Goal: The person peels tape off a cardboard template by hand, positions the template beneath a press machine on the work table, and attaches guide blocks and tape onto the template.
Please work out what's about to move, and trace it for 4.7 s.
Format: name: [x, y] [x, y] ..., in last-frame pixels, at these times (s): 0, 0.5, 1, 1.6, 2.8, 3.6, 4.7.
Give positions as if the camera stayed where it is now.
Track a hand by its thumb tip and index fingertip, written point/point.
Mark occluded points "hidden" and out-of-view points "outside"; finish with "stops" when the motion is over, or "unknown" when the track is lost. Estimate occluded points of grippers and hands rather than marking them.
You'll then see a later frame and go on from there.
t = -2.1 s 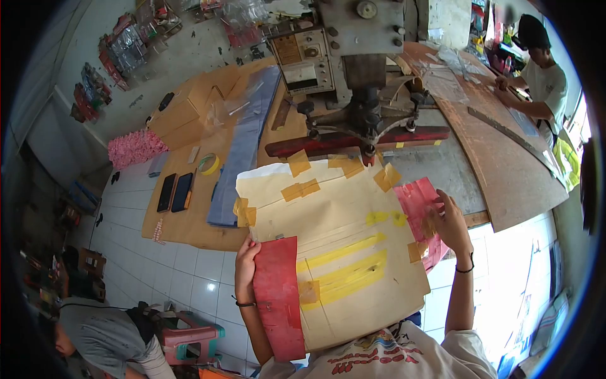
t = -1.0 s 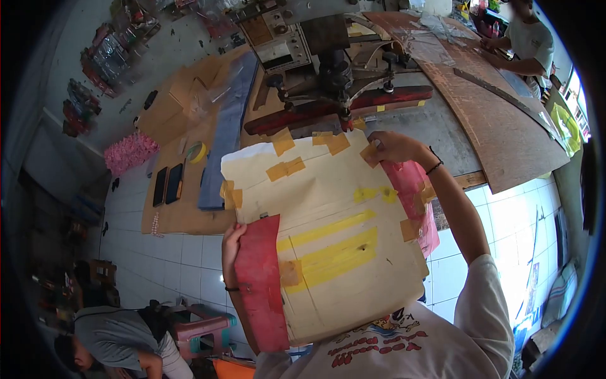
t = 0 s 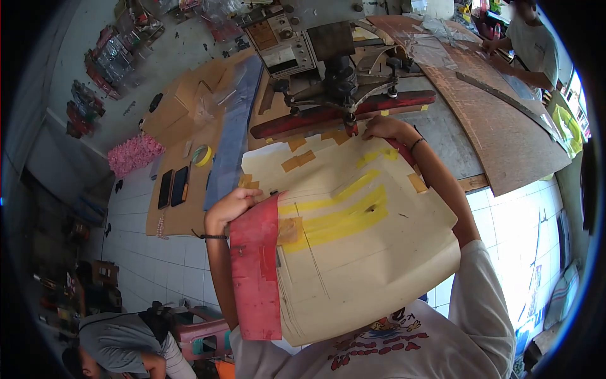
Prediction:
cardboard template with red flaps and yellow tape: [337, 210] [352, 199] [358, 200] [361, 200] [374, 181] [368, 183] [379, 175]
clear plastic sheet: [214, 108] [214, 108] [226, 113] [218, 113] [220, 105] stops
left hand: [256, 201]/[263, 194] [276, 167]/[277, 159] [257, 145]/[247, 152] [251, 154]/[232, 151] [324, 182]/[310, 157] [248, 153]/[261, 159] [264, 174]/[265, 172]
right hand: [362, 138]/[368, 138] [391, 128]/[391, 119] [391, 125]/[389, 123] [391, 124]/[393, 127] [417, 116]/[422, 121] [421, 116]/[428, 117] [458, 121]/[459, 117]

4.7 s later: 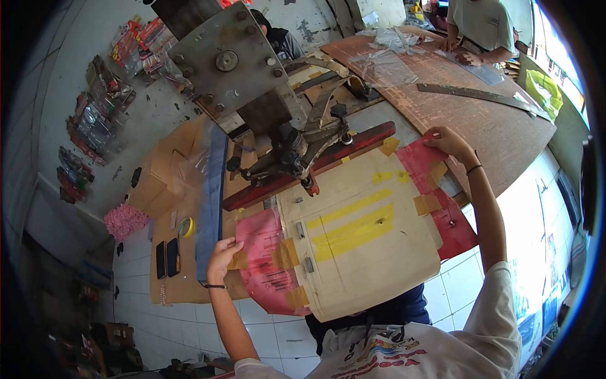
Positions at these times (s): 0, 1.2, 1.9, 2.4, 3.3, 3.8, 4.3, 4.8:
cardboard template with red flaps and yellow tape: [350, 225] [346, 206] stops
left hand: [242, 242]/[244, 240] [240, 229]/[243, 236] stops
right hand: [425, 144]/[426, 137] [417, 127]/[418, 118] stops

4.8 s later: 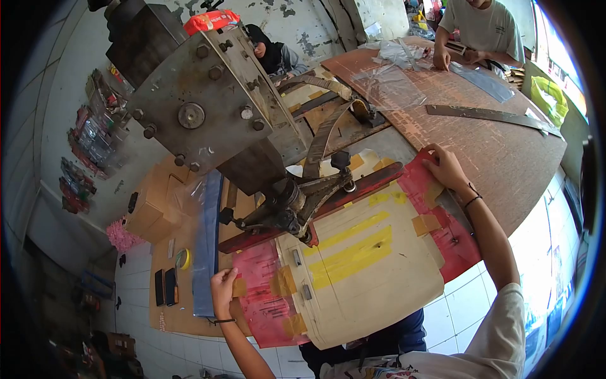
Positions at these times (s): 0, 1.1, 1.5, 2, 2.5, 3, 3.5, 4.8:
left hand: [235, 268]/[237, 275] [227, 266]/[229, 269] [229, 263]/[230, 267] stops
right hand: [425, 163]/[427, 148] [425, 171]/[431, 168] [423, 169]/[431, 159] [425, 165]/[431, 157] [410, 174]/[412, 158] [408, 170]/[412, 162] [410, 169]/[411, 162] [409, 165]/[411, 152]

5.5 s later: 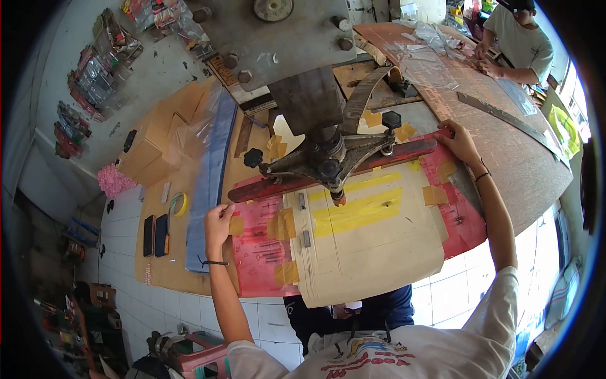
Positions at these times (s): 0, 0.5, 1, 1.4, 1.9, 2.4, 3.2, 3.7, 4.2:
left hand: [233, 206]/[230, 210] [233, 206]/[231, 210] [233, 207]/[231, 210] [233, 206]/[232, 210] [233, 206]/[232, 209] [234, 215]/[228, 214] [228, 224]/[219, 221] [227, 225]/[221, 227] [232, 230]/[231, 231]

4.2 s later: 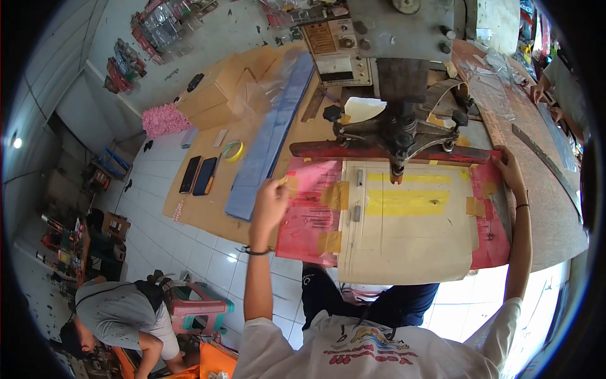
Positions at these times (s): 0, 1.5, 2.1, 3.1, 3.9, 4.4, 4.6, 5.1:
cardboard template with red flaps and yellow tape: [402, 196] [402, 197] [408, 207] [403, 196] [404, 190] stops
left hand: [286, 185]/[284, 186] [276, 179]/[274, 183] [296, 166]/[293, 157] [300, 163]/[298, 156] [294, 153]/[288, 149] [283, 172]/[273, 158] stops
right hand: [494, 157]/[494, 149] [494, 153]/[494, 146] [492, 153]/[494, 144] [470, 310]/[470, 299] [435, 244]/[435, 231] [441, 245]/[441, 237] [466, 241]/[467, 235] [467, 244]/[467, 237]

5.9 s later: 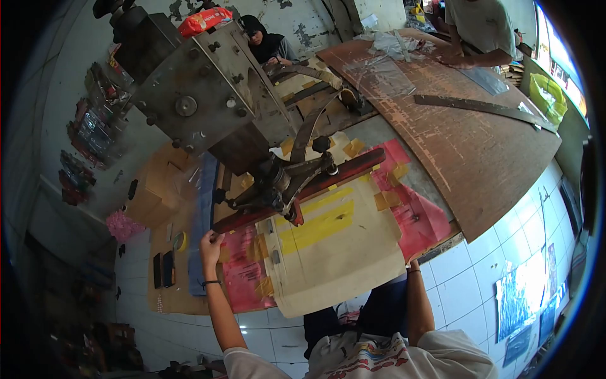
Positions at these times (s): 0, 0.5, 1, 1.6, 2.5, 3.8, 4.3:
cardboard template with red flaps and yellow tape: [314, 219] [316, 222] [321, 225] [360, 222] [341, 220] [342, 225] [338, 223]
left hand: [222, 234]/[217, 238] [223, 232]/[220, 226] [222, 223]/[223, 226] stops
right hand: [411, 237]/[408, 232] [415, 263]/[415, 257] [458, 247]/[458, 249] [414, 174]/[419, 163] [387, 158]/[384, 142] [400, 148]/[398, 138] [399, 142]/[397, 130]

